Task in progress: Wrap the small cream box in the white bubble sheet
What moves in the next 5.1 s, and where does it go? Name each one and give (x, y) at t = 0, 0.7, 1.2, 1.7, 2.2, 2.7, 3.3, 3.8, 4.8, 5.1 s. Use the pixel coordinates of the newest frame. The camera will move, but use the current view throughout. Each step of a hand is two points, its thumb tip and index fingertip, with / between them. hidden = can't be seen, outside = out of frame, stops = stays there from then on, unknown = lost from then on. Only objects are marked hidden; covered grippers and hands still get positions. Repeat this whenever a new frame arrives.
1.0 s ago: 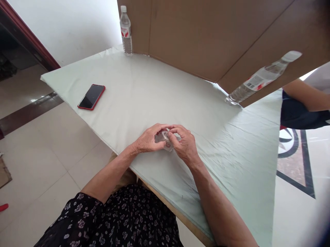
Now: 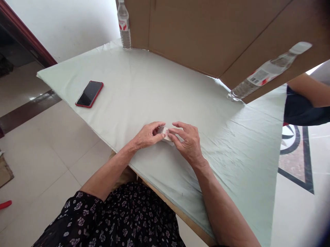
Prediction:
small cream box: (166, 136) (169, 142) (171, 141) (169, 142) (168, 139) (170, 136) (170, 136) (170, 136) (198, 133) (210, 143)
white bubble sheet: (166, 134) (172, 136) (174, 132) (177, 127) (176, 127) (173, 125) (174, 123) (172, 126) (173, 134) (173, 134)
left hand: (165, 134)/(166, 126) (164, 143)/(171, 121) (164, 146)/(174, 130) (166, 143)/(169, 129) (165, 134)/(164, 132) (156, 130)/(157, 130) (171, 140)/(175, 126) (151, 127)/(154, 126) (153, 137)/(161, 128) (151, 136)/(160, 128)
right hand: (169, 133)/(168, 131) (183, 118)/(180, 120) (187, 102)/(184, 105) (196, 88)/(193, 92) (198, 118)/(197, 118) (186, 126)/(184, 130) (178, 127)/(180, 118) (179, 142)/(176, 139) (197, 138)/(201, 128) (214, 145)/(216, 135)

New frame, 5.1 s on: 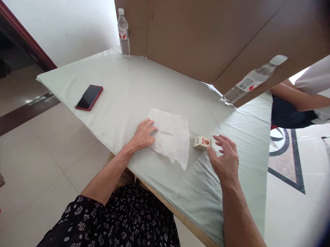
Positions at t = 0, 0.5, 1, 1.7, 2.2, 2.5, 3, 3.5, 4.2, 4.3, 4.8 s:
left hand: (149, 138)/(157, 131) (149, 137)/(157, 130) (146, 144)/(152, 131) (159, 146)/(166, 139) (162, 155)/(165, 139) (161, 155)/(164, 140) (160, 152)/(165, 140) (172, 138)/(175, 135) (150, 139)/(149, 127) (154, 143)/(154, 131) (154, 146)/(153, 133)
right hand: (207, 146)/(210, 137) (169, 142)/(166, 133) (166, 150)/(168, 135) (163, 150)/(167, 135) (167, 142)/(164, 139) (177, 125)/(176, 122) (174, 132)/(172, 134) (178, 130)/(175, 137) (175, 132)/(172, 136) (175, 132)/(173, 135) (169, 140)/(166, 136)

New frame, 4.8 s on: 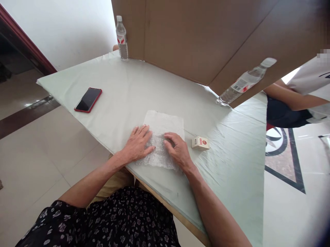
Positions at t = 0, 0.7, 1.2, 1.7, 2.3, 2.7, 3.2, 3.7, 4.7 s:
small cream box: (201, 143) (192, 138) (160, 138) (161, 138) (160, 138) (161, 139) (160, 138) (161, 137) (160, 142)
white bubble sheet: (163, 140) (161, 139) (161, 139) (161, 139) (161, 139) (161, 140) (162, 129) (162, 127) (164, 132)
left hand: (153, 146)/(151, 134) (151, 146)/(150, 132) (151, 146)/(150, 132) (151, 146)/(151, 132) (149, 161)/(150, 145) (148, 153)/(150, 155) (156, 134)/(154, 137) (159, 134)/(156, 135) (159, 136)/(156, 137)
right hand: (167, 140)/(164, 137) (186, 141)/(188, 133) (161, 143)/(157, 130) (162, 142)/(160, 131) (163, 144)/(161, 131) (163, 143)/(161, 130) (167, 142)/(167, 138) (168, 137)/(170, 140) (173, 136)/(172, 135)

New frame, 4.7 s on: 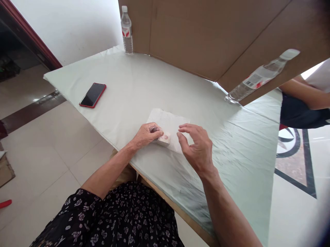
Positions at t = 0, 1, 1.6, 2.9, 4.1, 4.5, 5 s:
white bubble sheet: (169, 129) (166, 127) (166, 127) (173, 127) (175, 132) stops
left hand: (163, 133)/(160, 134) (149, 133)/(142, 137) (150, 131)/(148, 128) (162, 135)/(160, 134) (163, 139)/(167, 140) stops
right hand: (178, 133)/(176, 132) (164, 142)/(161, 140) (164, 143)/(160, 141) (166, 143)/(162, 143) (179, 138)/(176, 136) (184, 140)/(187, 136) (181, 139)/(190, 127)

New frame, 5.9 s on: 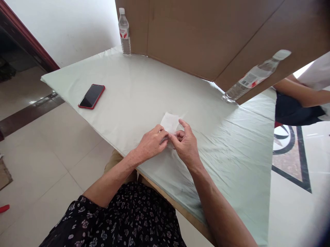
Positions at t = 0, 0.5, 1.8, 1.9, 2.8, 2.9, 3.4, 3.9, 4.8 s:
white bubble sheet: (170, 128) (169, 126) (168, 126) (168, 125) (165, 143) (165, 144) (166, 138) stops
left hand: (165, 139)/(167, 138) (168, 140)/(166, 128) (164, 140)/(170, 130) (165, 140)/(171, 132) (161, 142)/(162, 135) (159, 143)/(162, 136) (163, 135)/(161, 134) (166, 137)/(166, 130) (166, 137)/(165, 131)
right hand: (171, 134)/(178, 120) (173, 143)/(173, 124) (165, 122)/(168, 122) (165, 122)/(167, 122) (167, 149)/(164, 138) (167, 150)/(164, 138) (168, 138)/(165, 136) (168, 136)/(165, 134) (167, 123)/(166, 126)

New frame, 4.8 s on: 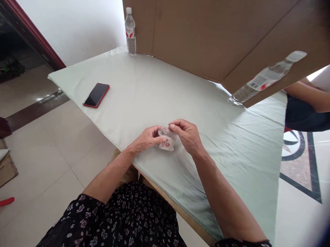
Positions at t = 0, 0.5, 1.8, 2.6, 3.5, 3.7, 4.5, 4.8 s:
left hand: (169, 139)/(169, 132) (167, 133)/(167, 133) (162, 134)/(163, 130) (162, 135)/(163, 129) (162, 134)/(162, 130) (162, 135)/(163, 130) (162, 134)/(163, 130) (162, 132)/(163, 129)
right hand: (170, 125)/(169, 127) (169, 137)/(165, 137) (165, 146)/(167, 129) (167, 145)/(171, 128) (166, 145)/(168, 130) (168, 144)/(169, 130) stops

